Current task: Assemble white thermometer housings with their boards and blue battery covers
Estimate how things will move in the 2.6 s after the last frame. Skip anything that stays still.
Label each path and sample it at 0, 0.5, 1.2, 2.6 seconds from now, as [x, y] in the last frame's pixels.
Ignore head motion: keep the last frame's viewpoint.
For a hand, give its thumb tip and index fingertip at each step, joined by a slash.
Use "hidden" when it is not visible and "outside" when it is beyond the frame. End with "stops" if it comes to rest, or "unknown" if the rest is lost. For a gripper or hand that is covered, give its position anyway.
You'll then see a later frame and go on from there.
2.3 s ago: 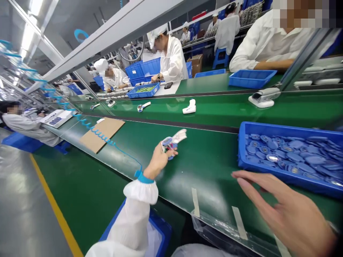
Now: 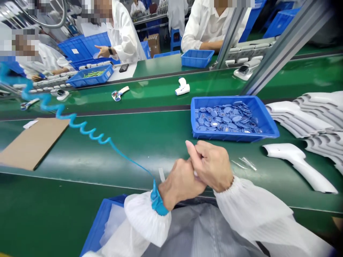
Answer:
white thermometer body with circuit board: [202, 168] [201, 170] [172, 145] [194, 159]
white housing half shell: [204, 168] [201, 169] [172, 140] [196, 158]
left hand: [203, 172]/[204, 167] [210, 173]/[200, 166] [177, 145]/[172, 145] [183, 140]/[181, 156]
right hand: [188, 143]/[200, 162] [200, 138]/[201, 157] [201, 116]/[202, 114] [196, 162]/[195, 158]

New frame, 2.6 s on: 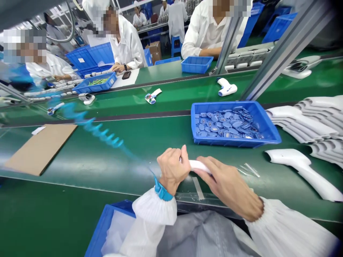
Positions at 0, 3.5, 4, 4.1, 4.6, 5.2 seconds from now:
white thermometer body with circuit board: [195, 167] [312, 85] stops
white thermometer body with circuit board: [153, 96] [197, 169] [201, 169] [200, 166] [198, 176] hidden
white housing half shell: [197, 166] [312, 84] stops
white housing half shell: [302, 167] [235, 171] [206, 173] [201, 169] [200, 172] hidden
left hand: [184, 147]/[182, 163] [195, 157]/[201, 163] [205, 172]/[203, 163] [208, 173]/[203, 162] [209, 179]/[202, 171] [204, 179]/[203, 171]
right hand: [197, 170]/[196, 166] [245, 178]/[252, 168] [209, 175]/[207, 161] [207, 166]/[202, 155] [200, 146]/[205, 167] [190, 153]/[198, 171]

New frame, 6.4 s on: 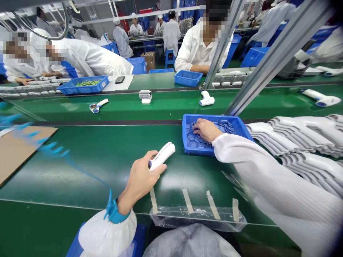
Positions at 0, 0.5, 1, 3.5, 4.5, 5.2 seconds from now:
white thermometer body with circuit board: [161, 157] [180, 170] [180, 169] [316, 86] stops
white thermometer body with circuit board: [98, 106] [98, 106] [98, 106] [145, 98] [215, 185] [252, 186]
white housing half shell: [162, 155] [180, 166] [180, 168] [316, 85] stops
blue oval battery cover: hidden [191, 155] [197, 162] hidden hidden hidden
left hand: [164, 164]/[160, 157] [189, 168]/[183, 173] [190, 174]/[188, 162] [143, 102]/[143, 107] [187, 169]/[186, 169] [188, 167]/[189, 169]
right hand: [192, 127]/[194, 131] [194, 157]/[188, 153] [198, 164]/[191, 155] [213, 168]/[207, 161] unknown

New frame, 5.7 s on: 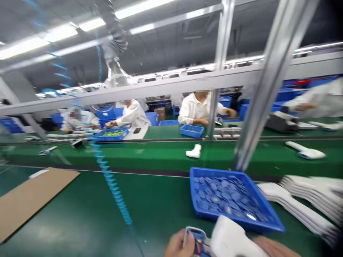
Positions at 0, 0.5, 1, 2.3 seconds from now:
white thermometer body with circuit board: [199, 243] [195, 245] outside [177, 233]
white housing half shell: [267, 212] [244, 237] outside [178, 229]
left hand: [193, 230]/[201, 239] [190, 239]/[197, 241] outside/[206, 252] [170, 238]/[170, 228]

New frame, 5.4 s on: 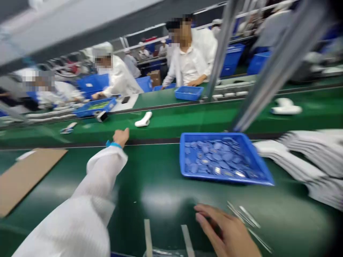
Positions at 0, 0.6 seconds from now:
left hand: [133, 129]/[130, 131] [134, 159]/[133, 159]
right hand: [201, 219]/[193, 213] [255, 212]/[249, 209]

